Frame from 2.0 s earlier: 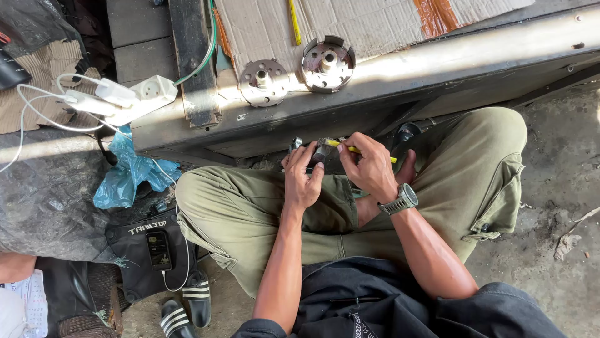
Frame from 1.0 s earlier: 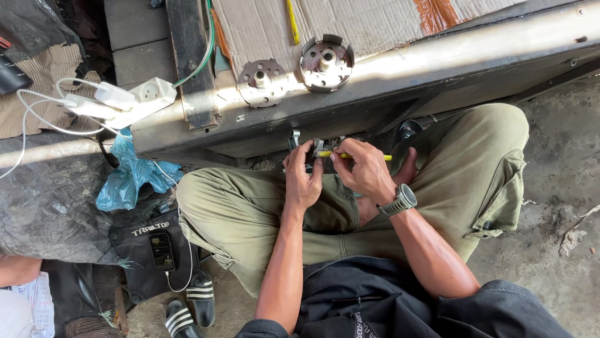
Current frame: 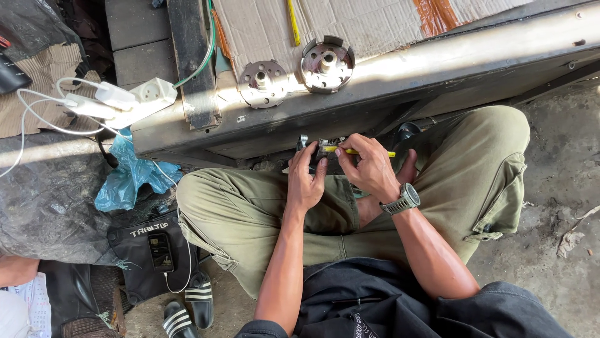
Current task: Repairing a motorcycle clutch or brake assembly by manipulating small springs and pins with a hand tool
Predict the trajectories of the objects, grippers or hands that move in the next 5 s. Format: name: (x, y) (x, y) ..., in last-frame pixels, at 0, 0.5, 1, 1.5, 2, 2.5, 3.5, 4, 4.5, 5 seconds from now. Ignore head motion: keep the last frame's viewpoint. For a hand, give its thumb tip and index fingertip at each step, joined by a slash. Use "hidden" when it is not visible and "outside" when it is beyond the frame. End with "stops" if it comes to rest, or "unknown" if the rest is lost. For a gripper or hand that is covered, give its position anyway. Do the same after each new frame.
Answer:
yellow utility knife: (357, 151) (360, 135) (356, 128) (352, 134) (350, 132) (353, 129) (357, 124) (360, 123) (358, 127) (354, 131)
right hand: (337, 151)/(345, 152) (338, 144)/(345, 144) (337, 139)/(345, 139) (334, 145)/(341, 145) (334, 145)/(340, 144) (338, 137)/(343, 140) (339, 139)/(344, 138) (343, 135)/(347, 135) (340, 141)/(345, 141) (336, 143)/(342, 143)

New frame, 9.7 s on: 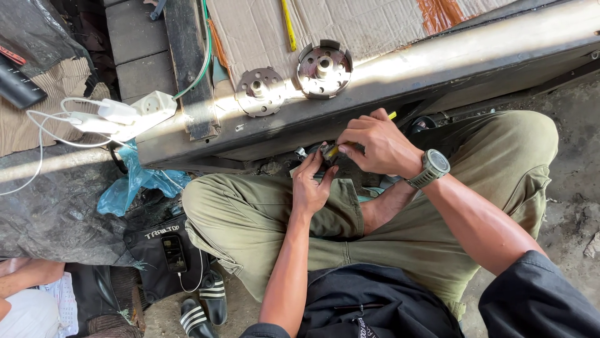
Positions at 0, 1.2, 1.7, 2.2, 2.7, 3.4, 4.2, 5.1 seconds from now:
yellow utility knife: (360, 135) (370, 94) (345, 66) (284, 80) (303, 64) (362, 126) (360, 134) (366, 125)
notched metal clutch drum: (323, 69) (323, 69) (328, 44) (337, 31) stops
flat perforated metal plate with hub: (260, 91) (260, 91) (260, 91) (261, 94) (272, 54) stops
right hand: (342, 148)/(348, 148) (338, 107)/(341, 90) (332, 70)/(331, 64) (267, 98)/(266, 76) (290, 64)/(283, 43) (345, 133)/(345, 129) (343, 149)/(345, 145) (347, 140)/(351, 137)

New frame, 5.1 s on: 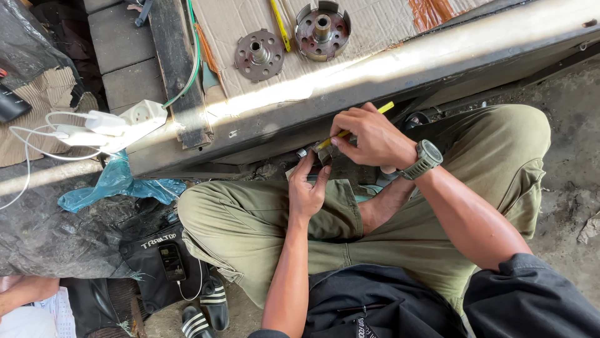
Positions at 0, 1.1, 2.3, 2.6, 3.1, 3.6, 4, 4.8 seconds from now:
yellow utility knife: (354, 127) (350, 131) (346, 137) (351, 132) (349, 136) (354, 129) stops
right hand: (336, 143)/(340, 140) (334, 146)/(337, 146) (332, 152)/(335, 152) (337, 147)/(339, 148) (335, 148)/(338, 151) (338, 145)/(342, 145) (338, 145)/(343, 144) (336, 149)/(340, 149)

